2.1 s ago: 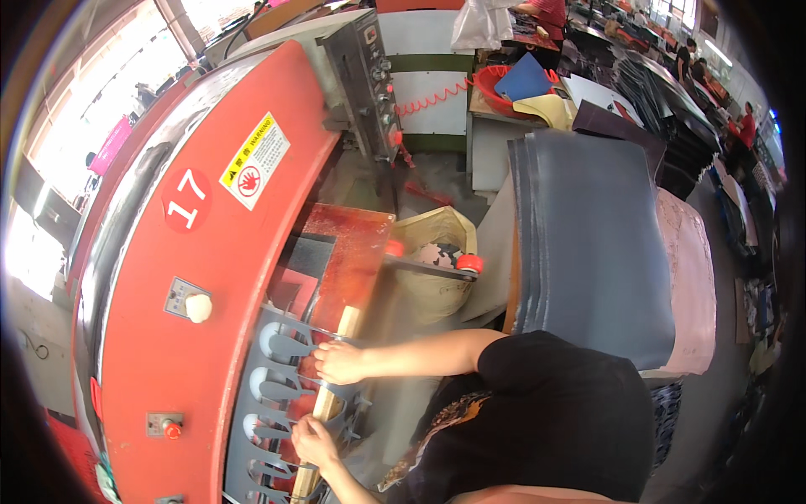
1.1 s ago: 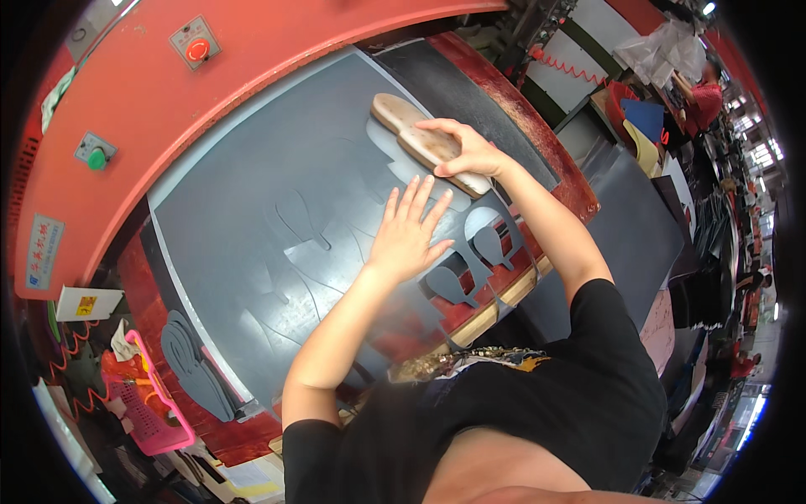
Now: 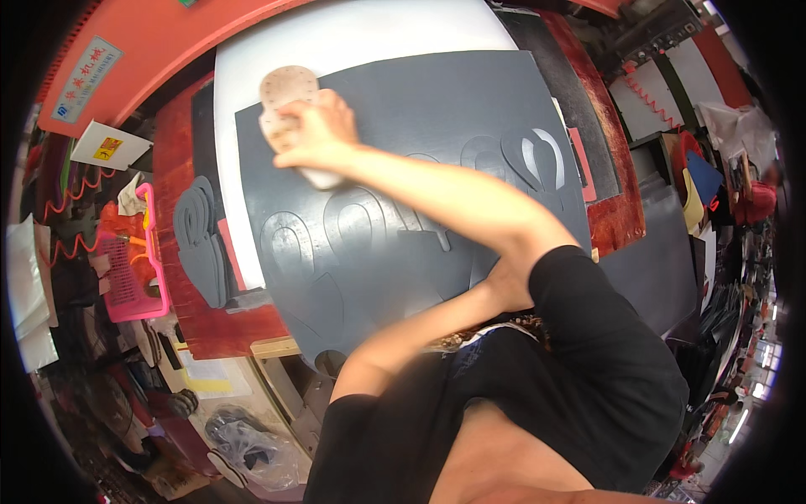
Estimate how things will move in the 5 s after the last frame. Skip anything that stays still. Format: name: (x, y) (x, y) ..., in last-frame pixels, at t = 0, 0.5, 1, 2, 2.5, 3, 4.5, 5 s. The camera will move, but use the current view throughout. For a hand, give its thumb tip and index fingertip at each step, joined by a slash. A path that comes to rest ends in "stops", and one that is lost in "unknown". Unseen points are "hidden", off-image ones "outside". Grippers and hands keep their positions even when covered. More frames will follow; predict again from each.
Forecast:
large gray leather sheet: (409, 195) (454, 201) (439, 198) (465, 210) (460, 216) (458, 213) (408, 215) (407, 218)
gray leather shoe upper: (544, 176) (544, 176) (589, 204) hidden hidden hidden hidden hidden
gray leather shoe upper: (485, 170) (485, 170) (485, 170) (503, 202) (510, 171) hidden hidden hidden
gray leather shoe upper: (363, 252) (363, 252) (363, 252) (363, 252) (363, 252) (363, 252) (370, 253) (242, 157)
left hand: (554, 288)/(565, 256) (538, 291)/(566, 253) (573, 230)/(581, 216) (499, 229)/(535, 214) (500, 127)/(492, 114) unknown
right hand: (283, 165)/(287, 118) (576, 135)/(578, 129) (585, 220)/(574, 209) (535, 255)/(526, 256) (535, 263)/(530, 256) (475, 273)/(465, 264) (426, 297)/(424, 300) (419, 293)/(411, 286)

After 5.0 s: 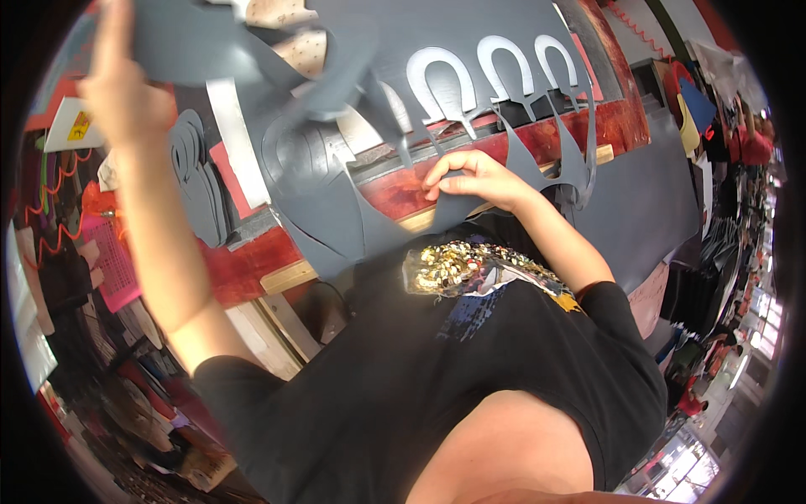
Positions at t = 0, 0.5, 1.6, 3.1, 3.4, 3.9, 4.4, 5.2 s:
shoe-shaped cutting die: (292, 38) (292, 38) (292, 38) (292, 55) (286, 62) (298, 54) (298, 70) (311, 80)
large gray leather sheet: (422, 101) (411, 91) (404, 86) (412, 62) (411, 60) (404, 79) (405, 79) outside
right hand: (440, 188)/(429, 183) (355, 227)/(340, 219) (378, 201)/(369, 204) (292, 97)/(275, 50) (290, 102)/(267, 57) (304, 89)/(273, 48) (314, 101)/(276, 62) (383, 116)/(376, 71)

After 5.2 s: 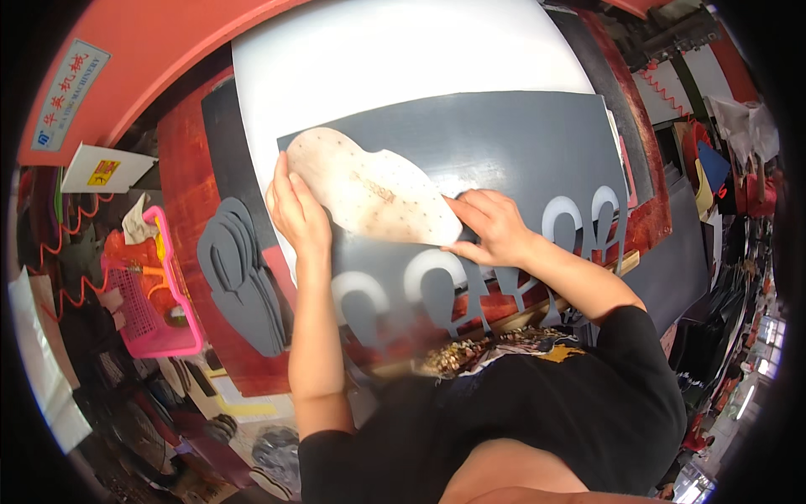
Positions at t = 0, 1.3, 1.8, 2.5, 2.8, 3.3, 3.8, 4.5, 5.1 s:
shoe-shaped cutting die: (370, 189) (337, 11) (337, 11) (297, 112) (320, 145) (431, 80) (433, 129) (453, 137) (451, 121)
large gray leather sheet: (466, 183) (466, 183) (466, 183) (466, 183) (466, 183) (447, 171) (442, 183) stops
red sliding press table with white cutting board: (422, 164) (402, 71) (402, 66) (421, 145) stops
left hand: (294, 177)/(283, 154) (428, 119)/(421, 115) (414, 110)/(409, 106) (331, 139)/(278, 115) (356, 191)/(291, 164) (398, 211)/(367, 165) (395, 192)/(369, 172) (345, 135)/(354, 109) (349, 135)/(357, 109)
right hand: (448, 247)/(445, 202) outside (459, 98)/(476, 95) (331, 163)/(313, 106) (345, 195)/(326, 133) (438, 127)/(423, 61) (466, 178)/(438, 117) (509, 191)/(506, 140) (513, 191)/(507, 139)

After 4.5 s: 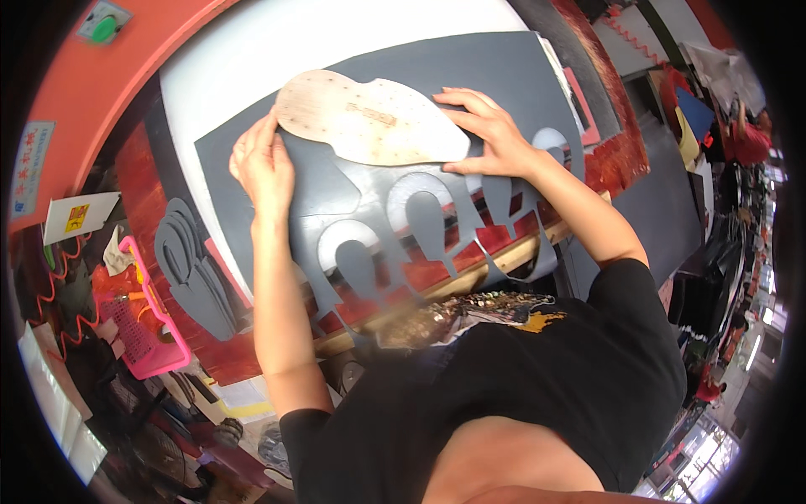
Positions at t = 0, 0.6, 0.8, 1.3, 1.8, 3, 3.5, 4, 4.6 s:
shoe-shaped cutting die: (371, 121) (357, 107) (346, 66) outside outside (388, 74) (485, 27) (467, 65) (464, 63)
large gray leather sheet: (390, 174) (390, 174) (390, 174) (390, 174) (390, 174) (398, 134) (422, 129) stops
red sliding press table with white cutting board: (371, 139) (371, 139) (371, 139) (339, 73) (339, 63) (384, 109) stops
left hand: (274, 138)/(277, 111) (276, 138)/(280, 111) (265, 107)/(258, 78) (376, 123)/(363, 115) (346, 84)/(336, 88) (408, 153)/(365, 102) (392, 157)/(361, 117) (370, 142)/(346, 118) (375, 94)/(359, 72)
right hand: (450, 165)/(438, 111) (453, 164)/(439, 110) (435, 126)/(421, 76) outside (401, 75)/(409, 56) (395, 98)/(355, 53) (507, 68)/(478, 14) (510, 86)/(489, 32) (525, 101)/(519, 56)

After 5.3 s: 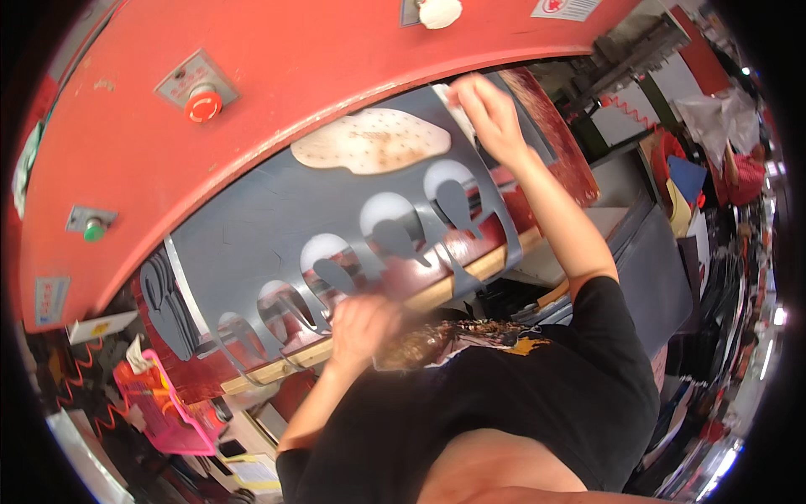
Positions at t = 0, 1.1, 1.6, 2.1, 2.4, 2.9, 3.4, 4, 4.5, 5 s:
shoe-shaped cutting die: (371, 141) (371, 141) (412, 258) (523, 224) (578, 232) (578, 250) stops
large gray leather sheet: (340, 220) (340, 220) (340, 220) (415, 351) (441, 361) (439, 359) (431, 358) (442, 356) (443, 352) (443, 370)
red sliding press table with white cutting board: (346, 220) (362, 174) (404, 303) stops
gray leather shoe upper: hidden hidden hidden (487, 324) (487, 324) (500, 323) (206, 382) hidden hidden hidden
gray leather shoe upper: (329, 300) (329, 300) (329, 300) (329, 300) (329, 300) (329, 300) (329, 300) (427, 357) (324, 346) (142, 402)
left hand: (389, 305)/(389, 298) (391, 276)/(372, 279) (461, 333)/(430, 317) (486, 361)/(481, 334) (503, 377)/(497, 355) (479, 320)/(472, 306) (198, 388)/(192, 364) (471, 380)/(471, 351) (331, 356)/(332, 350) (157, 430)/(147, 414)
right hand: (457, 93)/(448, 96) (442, 236)/(455, 226) (459, 310)/(425, 263) (543, 270)/(526, 208) (569, 251)/(576, 209) (528, 309)/(520, 293) (523, 313)/(521, 300) (512, 366)/(499, 374) (508, 359)/(490, 358) (513, 381)/(499, 368)

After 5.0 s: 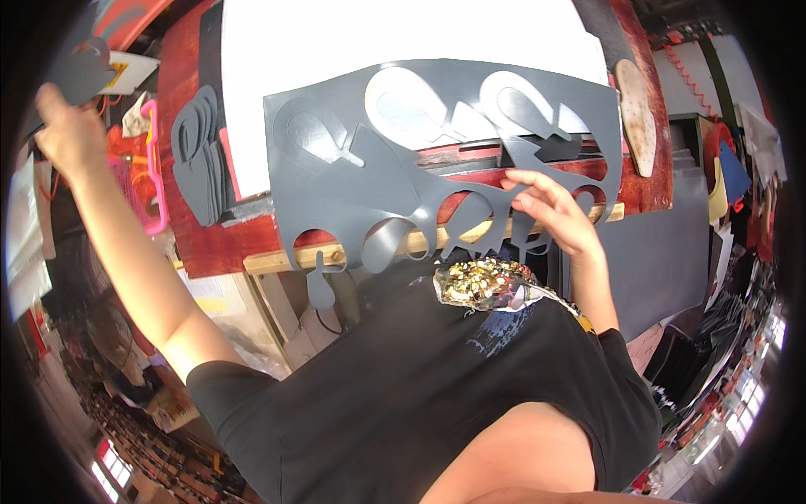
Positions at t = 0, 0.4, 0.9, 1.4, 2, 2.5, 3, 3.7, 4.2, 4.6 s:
large gray leather sheet: (435, 164) (442, 158) (435, 159) (436, 156) (448, 153) (465, 161) (506, 358) (470, 469) (439, 424) (451, 411)
gray leather shoe upper: (343, 157) (340, 153) (330, 160) hidden (204, 153) hidden hidden hidden hidden hidden
left hand: (61, 85)/(68, 84) (354, 201)/(387, 174) (328, 187)/(345, 149) unknown
right hand: (524, 201)/(511, 177) (427, 208)/(423, 207) (420, 203)/(402, 203) (436, 199)/(420, 198) (552, 113)/(545, 72) (603, 131)/(615, 121) (558, 412)/(564, 415) outside (366, 417)/(375, 422) (404, 391)/(410, 389)

